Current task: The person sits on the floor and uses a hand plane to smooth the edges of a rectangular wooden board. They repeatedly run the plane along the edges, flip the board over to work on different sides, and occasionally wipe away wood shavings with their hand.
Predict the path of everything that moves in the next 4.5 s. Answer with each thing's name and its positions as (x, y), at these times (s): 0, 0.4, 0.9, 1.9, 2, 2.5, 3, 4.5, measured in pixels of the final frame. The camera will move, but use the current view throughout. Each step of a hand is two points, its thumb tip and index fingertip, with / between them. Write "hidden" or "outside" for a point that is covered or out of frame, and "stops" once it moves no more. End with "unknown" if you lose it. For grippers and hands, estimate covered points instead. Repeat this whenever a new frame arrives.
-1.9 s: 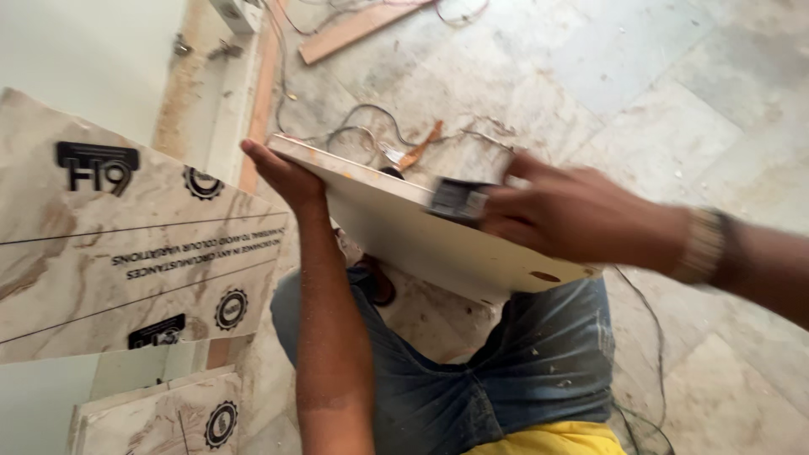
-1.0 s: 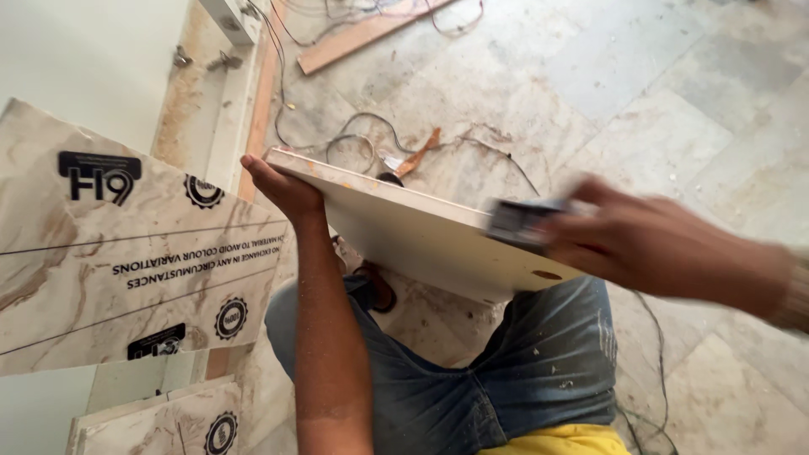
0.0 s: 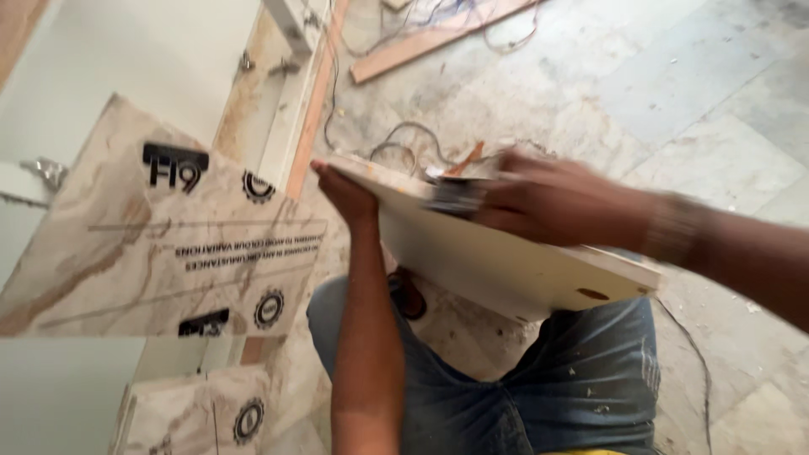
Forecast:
rectangular laminated wooden board: (478, 259) (477, 252) (486, 262) (484, 259) (483, 260) (495, 266) (501, 255) (489, 261)
black and red hand plane: (474, 202) (660, 282) (392, 191) (647, 287) (619, 273) (433, 199) (460, 193) (483, 215)
left hand: (311, 162)/(347, 173) (325, 164)/(349, 167) (354, 165)/(322, 162) (320, 176)/(337, 175) (327, 175)/(347, 183) (327, 173)/(360, 180) (323, 172)/(353, 175) (319, 183)/(348, 182)
right hand: (500, 229)/(493, 221) (672, 302)/(659, 289) (413, 209)/(415, 202) (656, 316)/(625, 292) (624, 297)/(609, 281) (456, 223)/(465, 218) (487, 221)/(488, 215) (507, 244)/(502, 233)

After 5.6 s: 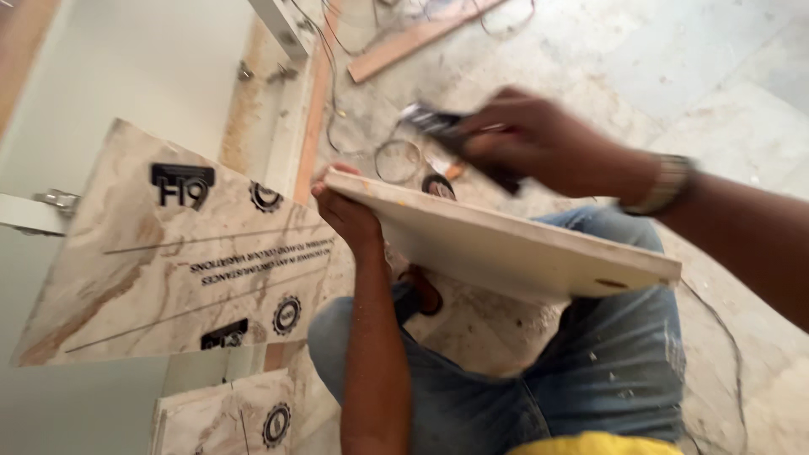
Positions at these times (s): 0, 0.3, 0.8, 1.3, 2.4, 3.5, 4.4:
rectangular laminated wooden board: (493, 250) (482, 229) (501, 226) (487, 221) (476, 241) (465, 230) (484, 323)
black and red hand plane: (461, 142) (691, 200) (690, 248) (707, 247) (653, 235) (714, 203) (575, 128)
left hand: (317, 186)/(339, 172) (587, 255)/(585, 203) (648, 282)/(664, 240) (604, 257)/(613, 221) (316, 177)/(323, 155) (663, 268)/(648, 210) (478, 263)/(370, 267)
right hand: (481, 149)/(472, 143) (723, 195)/(691, 198) (729, 247)/(697, 247) (748, 246)/(712, 243) (674, 262)/(654, 236) (751, 198)/(729, 201) (611, 118)/(590, 141)

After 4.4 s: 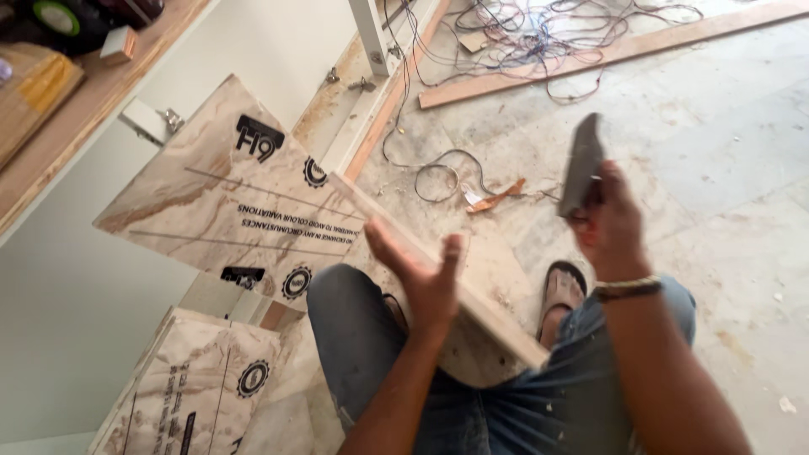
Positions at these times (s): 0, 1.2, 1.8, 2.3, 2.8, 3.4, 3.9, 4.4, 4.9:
rectangular laminated wooden board: (455, 293) (440, 190) (470, 172) (473, 238) (445, 249) (452, 241) (453, 247) (446, 252) (457, 257)
black and red hand plane: (583, 167) (631, 159) (667, 170) (670, 207) (616, 316) (570, 327) (585, 361) (480, 250) (430, 178)
left hand: (465, 243)/(380, 222) (441, 156)/(429, 148) (460, 156)/(454, 148) (494, 181)/(469, 182) (451, 179)/(451, 181) (372, 116)/(400, 121) (377, 113)/(403, 137) (375, 121)/(402, 138) (370, 118)/(397, 133)
right hand: (614, 166)/(592, 181) (665, 157)/(640, 171) (688, 174)/(659, 180) (679, 201)/(652, 210) (634, 328)/(628, 309) (572, 359)/(568, 335) (573, 373)/(567, 345) (483, 283)/(487, 275) (435, 204)/(444, 202)

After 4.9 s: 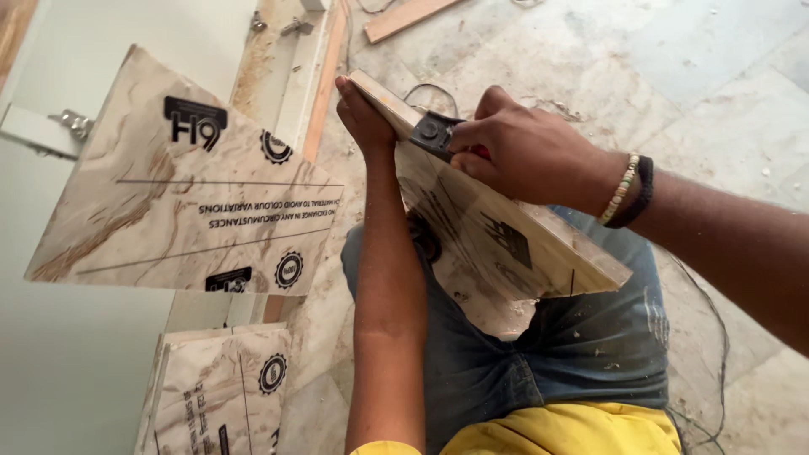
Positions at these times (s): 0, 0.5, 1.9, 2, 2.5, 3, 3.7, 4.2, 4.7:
rectangular laminated wooden board: (480, 221) (474, 210) (485, 219) (487, 219) (486, 220) (492, 227) (497, 236) (499, 226) (485, 217)
black and red hand plane: (450, 140) (573, 238) (655, 285) (575, 216) (656, 306) (477, 160) (464, 159) (479, 151) (647, 293)
left hand: (343, 82)/(378, 93) (335, 88)/(373, 102) (350, 82)/(385, 101) (347, 83)/(383, 99) (353, 82)/(387, 98) (350, 85)/(389, 99) stops
right hand: (465, 171)/(471, 166) (588, 268)/(583, 260) (662, 314)/(655, 304) (597, 260)/(592, 254) (641, 334)/(617, 304) (501, 197)/(505, 191) (491, 185)/(508, 192) (505, 190)/(507, 179) (647, 313)/(625, 285)

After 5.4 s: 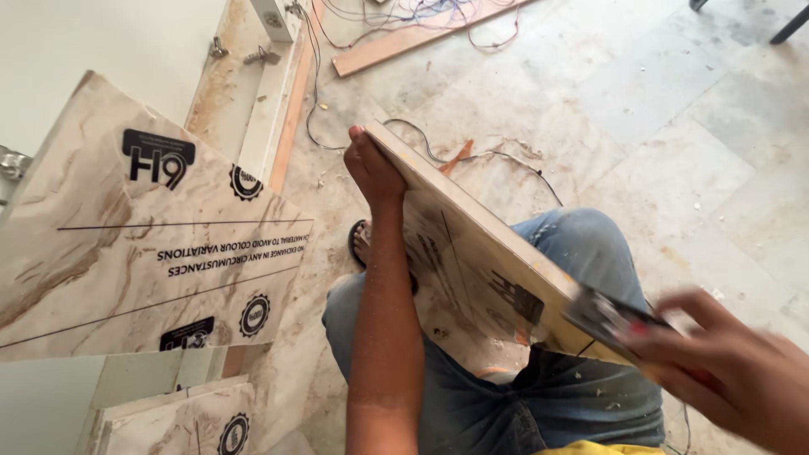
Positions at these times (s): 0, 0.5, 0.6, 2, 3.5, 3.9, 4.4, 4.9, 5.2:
rectangular laminated wooden board: (478, 265) (485, 281) (492, 279) (490, 288) (545, 275) (530, 263) (539, 261) (537, 266) (542, 257)
black and red hand plane: (626, 329) (389, 171) (448, 199) (452, 143) (638, 353) (634, 399) (627, 384) (613, 338) (618, 352)
left hand: (356, 129)/(388, 151) (352, 133)/(377, 152) (354, 135)/(382, 154) (357, 143)/(390, 149) (579, 268)/(567, 225) (579, 203)/(548, 199) (573, 196)/(547, 195) (562, 184)/(543, 194) (543, 179)/(550, 153)
right hand: (632, 367)/(606, 338) (411, 204)/(411, 195) (468, 237)/(464, 225) (465, 158)/(460, 148) (668, 368)/(642, 357) (652, 428)/(635, 403) (630, 407)/(615, 384) (615, 368)/(608, 351) (619, 379)/(609, 360)

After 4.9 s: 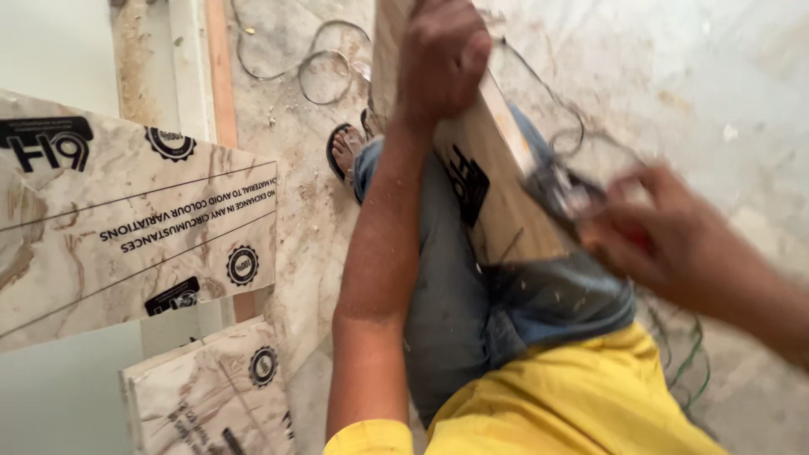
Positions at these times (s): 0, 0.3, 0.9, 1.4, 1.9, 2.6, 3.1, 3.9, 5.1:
rectangular laminated wooden board: (480, 152) (477, 142) (473, 138) (472, 109) (465, 105) (481, 139) (491, 144) (504, 136) (346, 169)
black and red hand plane: (579, 212) (588, 226) (559, 144) (671, 181) (658, 189) (612, 238) (517, 61) (594, 102) (463, 49)
left hand: (477, 36)/(472, 54) (444, 40)/outside (429, 24)/outside (593, 284)/(584, 204) (581, 258)/(588, 235) outside outside outside (242, 100)/(216, 84)
right hand: (580, 247)/(578, 226) (588, 256)/(581, 235) (579, 138)/(569, 135) (729, 164)/(652, 171) (695, 182)/(624, 179) (634, 270)/(617, 246) (538, 103)/(540, 102) (620, 86)/(597, 100) (458, 61)/(466, 51)

